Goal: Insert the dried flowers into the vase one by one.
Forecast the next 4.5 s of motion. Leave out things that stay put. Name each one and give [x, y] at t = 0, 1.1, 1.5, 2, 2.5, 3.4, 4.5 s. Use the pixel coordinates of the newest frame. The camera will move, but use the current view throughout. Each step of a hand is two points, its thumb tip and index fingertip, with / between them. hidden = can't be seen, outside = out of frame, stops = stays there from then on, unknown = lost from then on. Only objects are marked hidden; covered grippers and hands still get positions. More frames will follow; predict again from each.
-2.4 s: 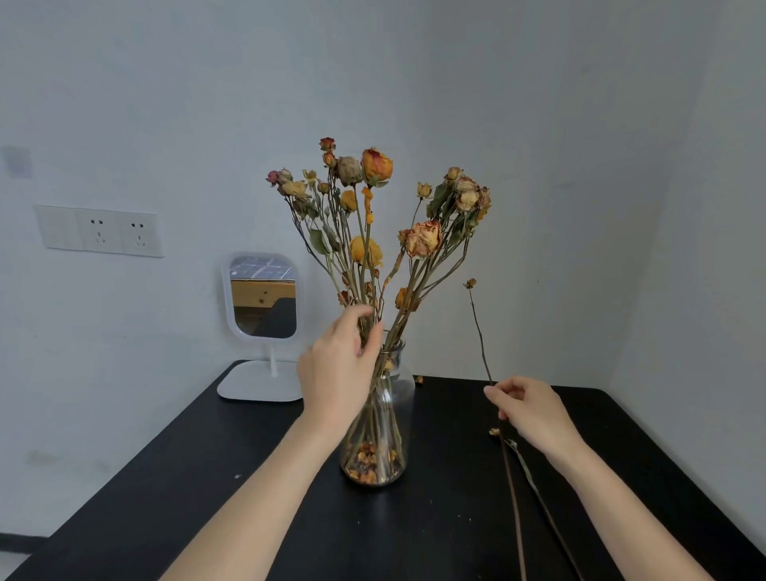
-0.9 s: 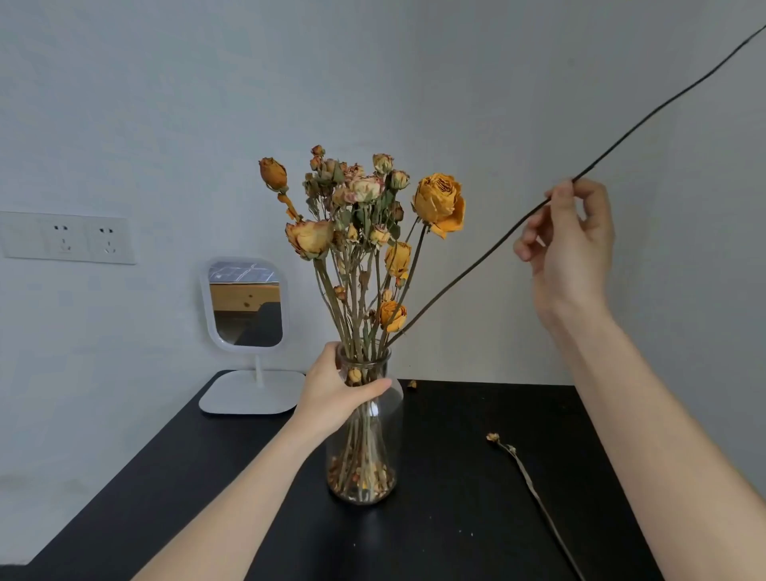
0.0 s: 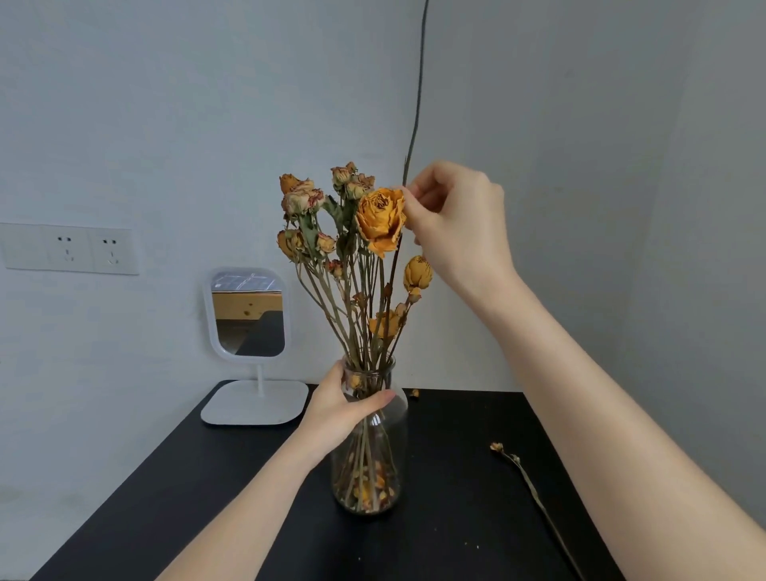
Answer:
long thin dried rose stem: [406, 174] [395, 265] [390, 287] [385, 312] [371, 316] [354, 313] hidden
short dried rosebud stem: [539, 502] [539, 502] [539, 502] [539, 502] [539, 502] [549, 516] [436, 280]
bouquet of dried roses: [359, 287] [359, 287] [359, 287] [359, 287] [359, 287] [363, 294] [346, 298]
clear glass vase: [369, 443] [368, 445] [368, 444] [365, 447] [362, 446] [362, 445] [352, 443]
left hand: [397, 389]/[373, 360] [397, 391]/[373, 362] [394, 391]/[372, 362] [390, 395]/[374, 365] [393, 391]/[366, 360] [380, 387]/[357, 361] [370, 394]/[353, 357]
right hand: [398, 181]/[403, 202] [377, 287]/[392, 299] [377, 286]/[385, 302] [370, 309]/[376, 320] [359, 316]/[361, 317] [520, 492]/[541, 488] [449, 258]/[444, 254]

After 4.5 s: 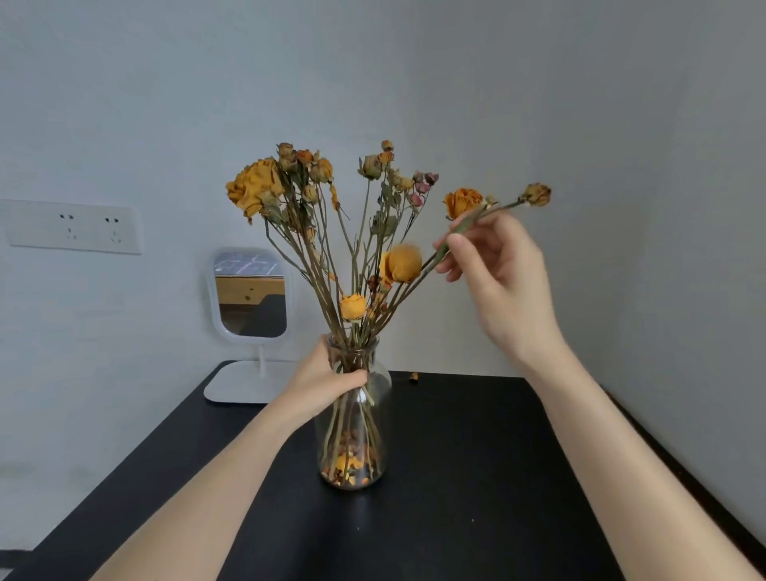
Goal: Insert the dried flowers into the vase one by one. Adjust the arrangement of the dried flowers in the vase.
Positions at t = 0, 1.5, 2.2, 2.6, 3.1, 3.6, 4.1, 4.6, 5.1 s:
short dried rosebud stem: [440, 255] [369, 331] [366, 339] [369, 346] hidden hidden hidden hidden hidden
bouquet of dried roses: [353, 270] [353, 270] [353, 270] [353, 270] [360, 281] [361, 251] [364, 255] [362, 257] [367, 276]
left hand: [371, 372]/[355, 338] [379, 367]/[351, 333] [376, 366]/[350, 333] [378, 373]/[359, 341] [360, 345]/[362, 336] [362, 320]/[358, 293] [357, 329]/[355, 307] [361, 327]/[354, 306] [377, 375]/[356, 336]
right hand: [453, 236]/[449, 232] [366, 316]/[374, 316] [369, 321]/[375, 328] [387, 337]/[400, 333] [375, 346]/[382, 332] [368, 325]/[369, 315] [374, 331]/[376, 328] [370, 337]/[380, 338] [365, 368]/[363, 350]

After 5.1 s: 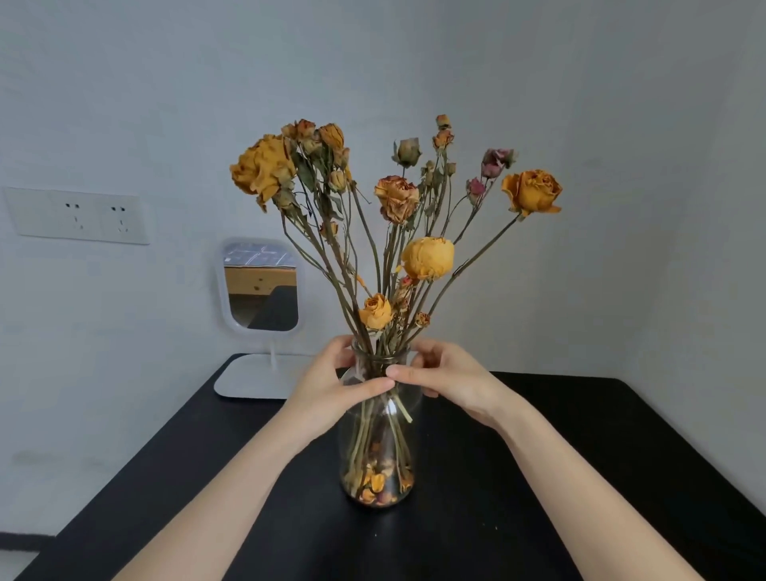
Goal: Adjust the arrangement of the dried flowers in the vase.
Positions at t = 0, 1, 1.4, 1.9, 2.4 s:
bouquet of dried roses: [385, 270] [390, 255] [394, 271] [395, 268] [419, 212]
clear glass vase: [379, 431] [391, 435] [391, 435] [389, 434] [409, 348]
left hand: [396, 376]/[374, 334] [371, 315]/[379, 299] [391, 399]/[379, 353] [409, 469]/[375, 379] [425, 369]/[396, 322]
right hand: [384, 369]/[380, 348] [421, 326]/[411, 316] [403, 386]/[396, 357] [379, 387]/[386, 357] [403, 307]/[407, 291]

